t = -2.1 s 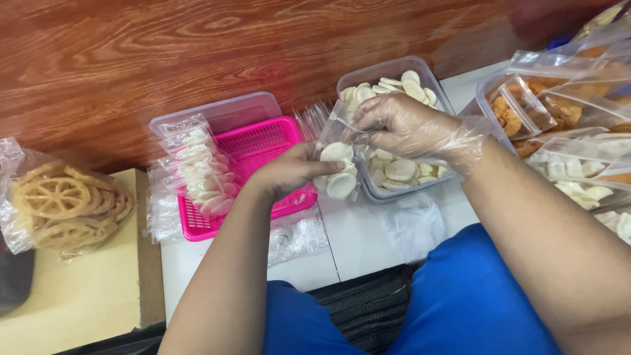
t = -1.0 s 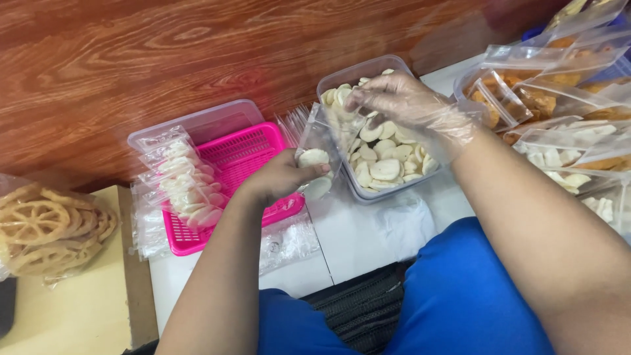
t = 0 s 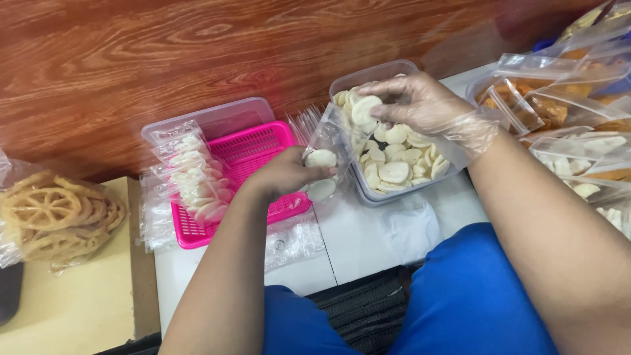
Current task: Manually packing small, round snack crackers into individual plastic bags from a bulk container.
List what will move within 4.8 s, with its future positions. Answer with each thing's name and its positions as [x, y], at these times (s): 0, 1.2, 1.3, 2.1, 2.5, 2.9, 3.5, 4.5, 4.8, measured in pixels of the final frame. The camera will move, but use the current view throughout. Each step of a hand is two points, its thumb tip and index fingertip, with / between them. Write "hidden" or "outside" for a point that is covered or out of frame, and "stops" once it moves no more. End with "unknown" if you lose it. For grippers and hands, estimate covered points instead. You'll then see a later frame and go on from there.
small clear plastic bag of crackers: [326, 154] [341, 160] [341, 161] [339, 161] [341, 163] [343, 165] [342, 171] stops
few round white crackers: [366, 111] [361, 147] [361, 148] [355, 155] [356, 161] [356, 167] [358, 177] [354, 176] [352, 175]
left hand: [335, 176]/[332, 166] [345, 180]/[344, 159] [345, 179]/[343, 158] [341, 179]/[342, 155] [343, 180]/[344, 155] [344, 183]/[346, 159] [346, 187]/[349, 164] [349, 157]/[350, 156] [349, 154]/[349, 151]
right hand: [371, 113]/[358, 89] [364, 141]/[362, 114] [363, 134]/[368, 108] [362, 151]/[354, 140] [370, 160]/[359, 153] [367, 166]/[366, 155] [370, 174]/[369, 165] [363, 177]/[357, 165] [359, 175]/[355, 162]

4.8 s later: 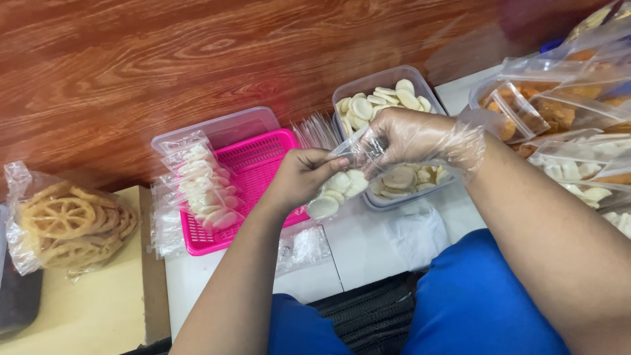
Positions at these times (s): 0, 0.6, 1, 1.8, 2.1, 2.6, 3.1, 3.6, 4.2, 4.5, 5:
small clear plastic bag of crackers: [341, 176] [335, 173] [330, 171] [334, 165] [335, 167] [341, 172] [343, 169] [342, 173] [329, 163] stops
few round white crackers: [355, 182] [348, 177] [341, 176] [344, 169] [346, 171] [354, 176] hidden hidden hidden hidden hidden
few round white crackers: hidden hidden [398, 180] [362, 127] [360, 142] [352, 154] [346, 156] [344, 160] [332, 151] [328, 151] [325, 149]
few round white crackers: hidden hidden hidden hidden hidden hidden hidden hidden hidden [391, 174] [384, 163]
left hand: [352, 162]/[352, 159] [348, 192]/[343, 171] [340, 190]/[334, 172] [345, 184]/[340, 159] [349, 184]/[343, 159] [357, 193]/[350, 164] [358, 188]/[350, 159] [357, 191]/[354, 153] [345, 178]/[339, 152] [341, 177]/[335, 152] [340, 176]/[333, 151]
right hand: [361, 183]/[357, 169] [369, 144]/[367, 138] [396, 193]/[381, 169] [367, 127]/[363, 104] [370, 139]/[366, 117] [369, 154]/[363, 136] [366, 156]/[344, 120] [359, 162]/[334, 124] [388, 121]/[373, 100] [396, 177]/[393, 169] [382, 175]/[386, 163]

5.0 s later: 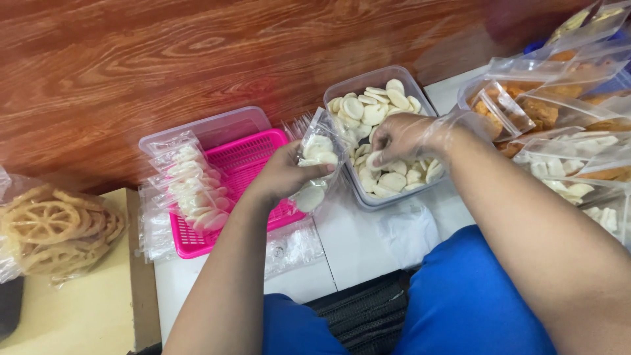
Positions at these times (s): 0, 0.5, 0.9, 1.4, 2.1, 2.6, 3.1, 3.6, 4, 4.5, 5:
small clear plastic bag of crackers: [317, 160] [321, 158] [330, 166] [330, 168] [328, 168] [332, 173] [334, 177] [331, 178] [332, 180] [332, 180] [331, 170]
few round white crackers: [317, 147] [322, 146] [330, 155] [329, 159] hidden hidden hidden hidden hidden hidden hidden
few round white crackers: [376, 161] [354, 119] [358, 143] [359, 149] [340, 155] [344, 162] [343, 166] [335, 166] [337, 169] hidden hidden
left hand: [333, 174]/[325, 149] [336, 172]/[328, 148] [341, 183]/[337, 155] [339, 187]/[335, 159] [340, 189]/[336, 159] [344, 190]/[342, 159] [348, 190]/[346, 163] [351, 186]/[347, 157] [353, 188]/[352, 162] [353, 191]/[351, 165] [354, 176]/[346, 159]
right hand: [374, 172]/[377, 160] [352, 116]/[351, 95] [362, 142]/[355, 118] [365, 150]/[352, 130] [352, 143]/[344, 136] [364, 148]/[351, 150] [359, 170]/[359, 162] [351, 162]/[349, 155] [360, 163]/[351, 166] [357, 166]/[344, 166] [353, 137]/[348, 149]

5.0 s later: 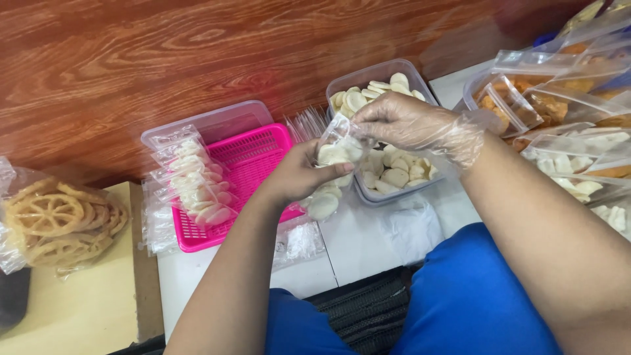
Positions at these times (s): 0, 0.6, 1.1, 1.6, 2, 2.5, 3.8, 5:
small clear plastic bag of crackers: [332, 166] [325, 157] [324, 160] [325, 163] [319, 160] [320, 161] [323, 171] [328, 171]
round white cracker: hidden hidden hidden hidden hidden hidden [352, 121] [336, 144]
left hand: [356, 171]/[348, 154] [344, 154]/[336, 148] [337, 145]/[336, 141] [332, 139]/[334, 133] [332, 137]/[333, 131] [340, 157]/[336, 144] [344, 173]/[343, 158] [349, 169]/[347, 160]
right hand: [356, 132]/[350, 144] [347, 139]/[342, 129] [341, 137]/[336, 127] [338, 134]/[332, 129] [333, 135]/[326, 129] [341, 105]/[335, 106] [355, 114]/[349, 103] [349, 149]/[342, 131]

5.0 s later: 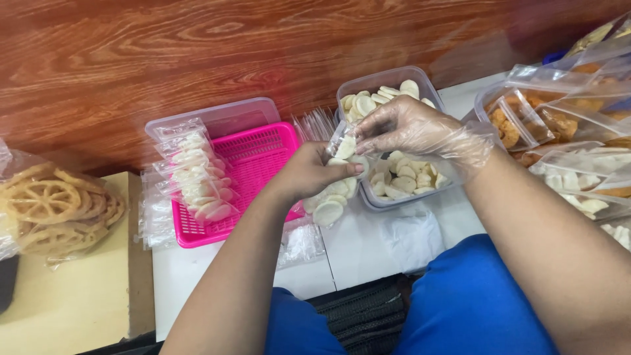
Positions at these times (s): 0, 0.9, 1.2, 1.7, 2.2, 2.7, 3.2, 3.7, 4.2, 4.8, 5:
small clear plastic bag of crackers: [336, 175] [340, 175] [342, 176] [342, 177] [344, 166] [334, 166] [315, 160] [276, 168] [255, 183] [275, 167] [273, 164]
left hand: [358, 173]/[355, 164] [365, 170]/[358, 160] [366, 171]/[359, 162] [368, 171]/[362, 160] [343, 135]/[351, 140] [335, 127]/[341, 125] [307, 138]/[306, 134] [270, 154]/[268, 148] [248, 175]/[248, 169] [263, 165]/[263, 163] [261, 163]/[262, 163]
right hand: [360, 154]/[353, 136] [349, 152]/[344, 139] [351, 149]/[346, 139] [355, 147]/[346, 142] [348, 131]/[347, 107] [354, 139]/[350, 121] [334, 137]/[332, 127] [295, 145]/[292, 144] [266, 170]/[265, 167] [272, 155]/[272, 130] [270, 151]/[270, 129]

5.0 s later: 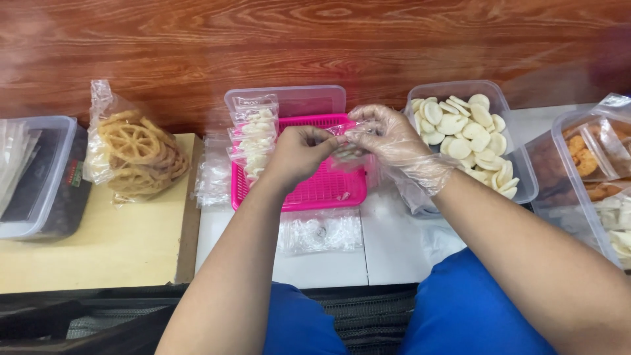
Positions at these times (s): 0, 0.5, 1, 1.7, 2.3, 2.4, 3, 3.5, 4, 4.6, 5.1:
small clear plastic bag of crackers: [349, 146] [334, 142] [319, 156] [256, 178] [254, 180] [253, 181] [254, 182] stops
left hand: [340, 143]/[339, 144] [327, 139]/[318, 142] [313, 150]/[299, 153] [241, 170]/[234, 177] [237, 168]/[229, 169] [239, 170]/[229, 171] [247, 191]/[231, 173] [246, 183]/[235, 174] [250, 188]/[235, 172] [248, 196]/[231, 172] [211, 197]/[206, 184]
right hand: [348, 134]/[351, 113] [335, 118]/[342, 108] [321, 126]/[326, 122] [256, 168]/[260, 157] [258, 176]/[261, 170] [258, 172]/[261, 169] [261, 182]/[263, 164] [264, 174]/[265, 168] [260, 179]/[262, 162] [260, 191]/[265, 166] [305, 208]/[317, 198]

